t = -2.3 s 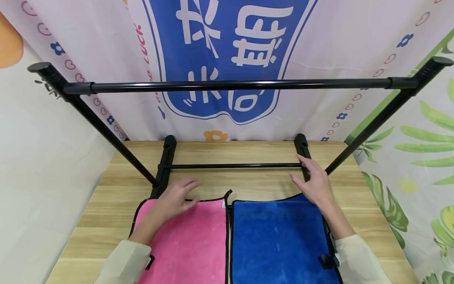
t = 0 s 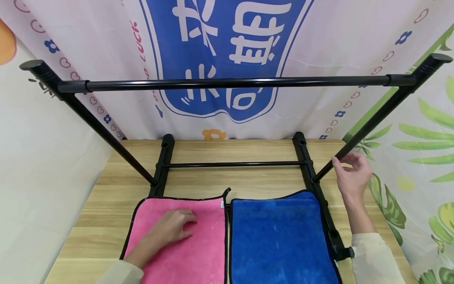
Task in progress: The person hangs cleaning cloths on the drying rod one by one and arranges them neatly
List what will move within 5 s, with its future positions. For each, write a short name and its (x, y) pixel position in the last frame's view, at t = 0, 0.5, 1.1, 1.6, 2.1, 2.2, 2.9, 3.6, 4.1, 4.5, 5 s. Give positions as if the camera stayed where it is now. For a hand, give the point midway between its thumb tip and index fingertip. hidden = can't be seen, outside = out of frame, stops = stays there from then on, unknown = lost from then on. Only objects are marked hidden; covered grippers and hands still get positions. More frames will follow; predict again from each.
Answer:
pink cleaning cloth with black trim: (180, 245) (180, 245) (180, 245) (180, 245) (181, 245) (182, 245) (181, 245) (182, 243) (184, 240) (186, 237) (189, 229)
left hand: (189, 227) (186, 231) (187, 229) (186, 230) (191, 229) (191, 228) (190, 226) (191, 216) (192, 211) (193, 209) (193, 200)

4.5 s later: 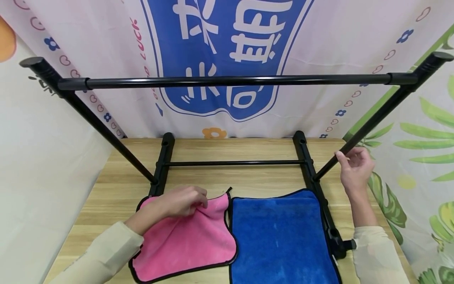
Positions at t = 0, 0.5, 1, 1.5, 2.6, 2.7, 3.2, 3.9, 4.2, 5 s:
pink cleaning cloth with black trim: (186, 235) (189, 227) (192, 216) (194, 205) (198, 192) (198, 189) (198, 184) (199, 177) (198, 171) (194, 170)
left hand: (193, 207) (193, 198) (192, 190) (192, 185) (187, 171) (186, 169) (183, 163) (180, 157) (178, 153) (174, 149)

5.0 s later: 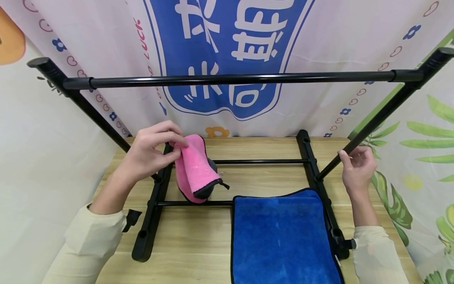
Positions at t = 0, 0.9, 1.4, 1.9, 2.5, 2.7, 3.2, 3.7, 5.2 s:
pink cleaning cloth with black trim: (195, 168) (192, 165) (190, 162) (189, 156) (187, 143) (185, 142) (183, 132) (181, 128) (178, 127)
left hand: (176, 147) (174, 140) (170, 131) (166, 122) (160, 106) (157, 103) (149, 94) (143, 86) (142, 82)
right hand: (338, 151) (337, 151) (338, 151) (338, 151) (338, 152) (338, 151) (337, 152) (337, 151) (280, 142)

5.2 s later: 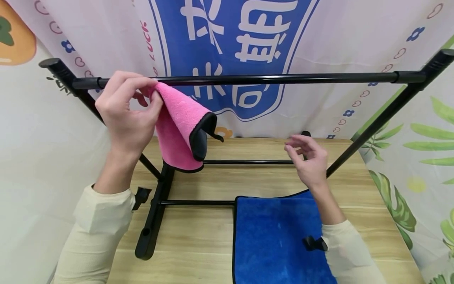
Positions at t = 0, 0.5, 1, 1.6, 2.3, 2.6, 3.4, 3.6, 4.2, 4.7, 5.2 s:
pink cleaning cloth with black trim: (182, 126) (184, 126) (185, 127) (186, 127) (186, 127) (191, 131) (203, 154) (204, 155) (196, 147) (200, 149) (207, 141)
left hand: (148, 82) (150, 83) (153, 83) (154, 83) (152, 85) (157, 96) (186, 124) (187, 122) (178, 113) (180, 111) (174, 131)
right hand: (282, 142) (248, 142) (224, 138) (214, 134) (212, 128) (216, 116) (205, 111) (204, 112) (196, 109) (200, 108) (214, 102)

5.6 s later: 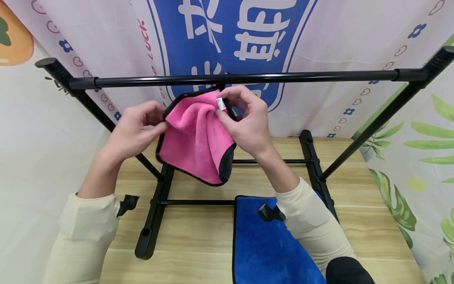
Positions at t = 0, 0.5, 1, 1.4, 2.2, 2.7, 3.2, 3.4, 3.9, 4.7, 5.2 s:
pink cleaning cloth with black trim: (198, 137) (187, 135) (185, 129) (186, 120) (188, 116) (181, 119) (182, 118) (182, 117) (181, 115) (183, 107) (180, 116)
left hand: (165, 122) (157, 106) (138, 94) (128, 75) (124, 64) (122, 66) (132, 81) (132, 78) (130, 78) (128, 59) (125, 63)
right hand: (211, 104) (205, 108) (210, 108) (215, 103) (222, 85) (224, 84) (226, 76) (227, 73) (226, 74) (237, 66) (240, 67)

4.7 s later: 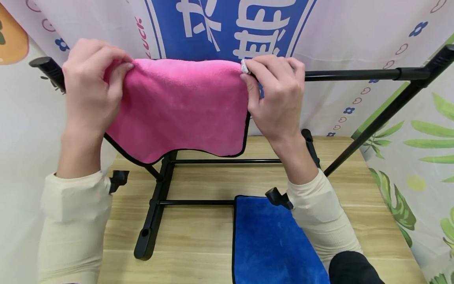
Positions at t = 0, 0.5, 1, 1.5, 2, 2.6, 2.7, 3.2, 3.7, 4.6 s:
pink cleaning cloth with black trim: (181, 106) (178, 116) (177, 113) (175, 113) (172, 114) (171, 113) (170, 114) (167, 122) (168, 114) (166, 110)
left hand: (124, 58) (121, 62) (115, 80) (114, 79) (95, 79) (83, 86) (80, 85) (77, 86) (64, 76) (67, 72)
right hand: (236, 65) (239, 66) (237, 77) (237, 74) (247, 76) (246, 84) (246, 83) (241, 90) (246, 86) (242, 79)

